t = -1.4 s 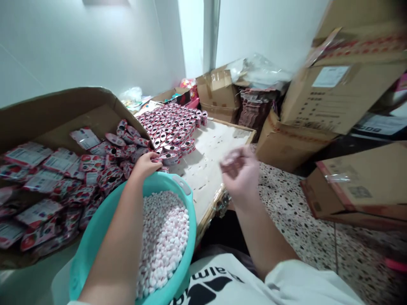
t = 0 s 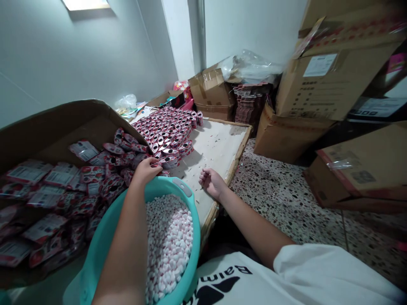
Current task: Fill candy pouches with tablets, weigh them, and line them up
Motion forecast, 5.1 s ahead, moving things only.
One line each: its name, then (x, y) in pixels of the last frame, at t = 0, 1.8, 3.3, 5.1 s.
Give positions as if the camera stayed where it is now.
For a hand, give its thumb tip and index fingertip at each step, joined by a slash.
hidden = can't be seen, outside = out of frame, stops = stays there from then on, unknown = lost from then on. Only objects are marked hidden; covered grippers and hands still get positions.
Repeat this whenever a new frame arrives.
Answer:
left hand: (162, 168)/(160, 163) (148, 154)/(148, 159) (162, 166)/(160, 164) (165, 166)/(163, 163)

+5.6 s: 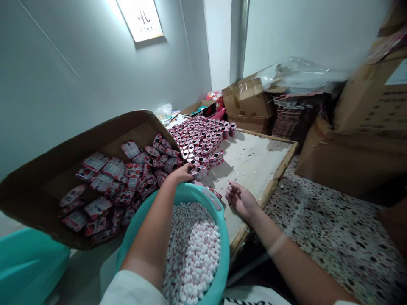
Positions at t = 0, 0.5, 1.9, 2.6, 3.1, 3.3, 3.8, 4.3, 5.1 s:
pink candy pouch: (199, 172) (200, 172) (200, 172) (204, 174) (208, 169) (212, 166) (220, 161) (224, 150) (228, 140)
right hand: (229, 184)/(232, 184) (229, 184)/(232, 184) (215, 173)/(216, 174) (206, 177)/(208, 170) (211, 174)/(212, 166) (213, 172)/(214, 163) (219, 166)/(224, 159) (222, 154)/(228, 149) (224, 143)/(234, 137)

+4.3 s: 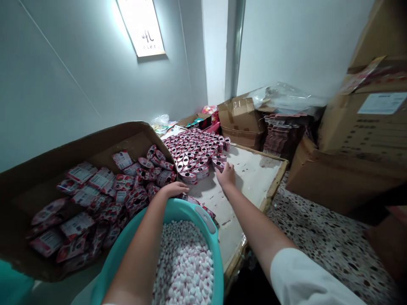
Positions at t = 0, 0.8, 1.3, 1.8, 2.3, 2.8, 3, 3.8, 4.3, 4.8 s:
pink candy pouch: (218, 164) (222, 154) (215, 157) stops
right hand: (216, 167)/(222, 163) (218, 157)/(228, 151) (212, 162)/(217, 157) (215, 158)/(217, 158) (218, 153)/(225, 150) (218, 158)/(220, 158) (213, 165)/(215, 166) (202, 178)/(199, 171) (210, 175)/(208, 168) (209, 170)/(211, 164)

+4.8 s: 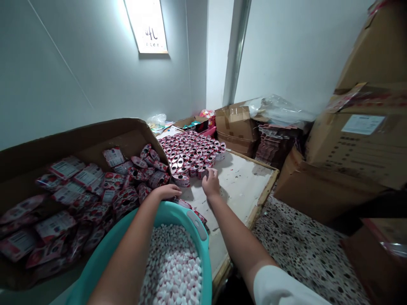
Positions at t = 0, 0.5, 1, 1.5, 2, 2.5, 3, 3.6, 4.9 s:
pink candy pouch: (181, 180) (181, 180) (181, 180) (181, 182) (186, 179) (188, 178) (188, 177) (192, 178) (192, 178)
left hand: (183, 194)/(180, 196) (183, 194)/(181, 195) (183, 194)/(181, 194) (183, 195)/(181, 195) (183, 195)/(181, 195) (183, 194)/(181, 194) (182, 193)/(180, 193) (178, 180)/(178, 180) (184, 195)/(178, 197)
right hand: (203, 174)/(206, 168) (200, 176)/(203, 168) (198, 174)/(202, 170) (183, 191)/(178, 181) (193, 184)/(188, 176) (195, 183)/(191, 174) (191, 183)/(187, 176) (177, 199)/(179, 197) (183, 210)/(182, 205)

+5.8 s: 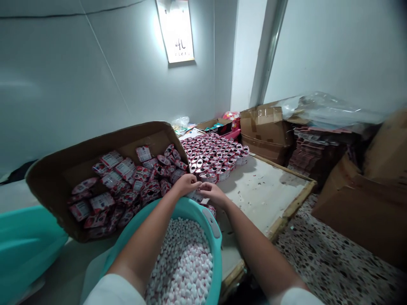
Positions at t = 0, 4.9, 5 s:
pink candy pouch with open top: (196, 191) (132, 238) (132, 238)
left hand: (202, 183)/(196, 186) (134, 248)/(128, 240) (133, 248)/(128, 242)
right hand: (197, 191)/(200, 190) (147, 267)/(139, 260) (141, 257)/(138, 249)

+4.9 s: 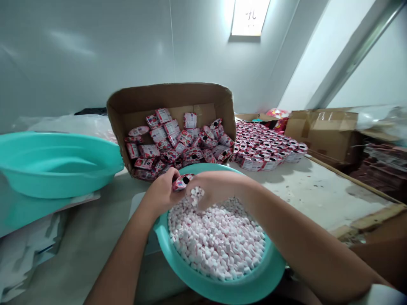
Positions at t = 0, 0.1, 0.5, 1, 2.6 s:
right hand: (200, 209)/(190, 201) (197, 198)/(191, 191) (191, 186)/(187, 180) (183, 183)/(184, 176) unknown

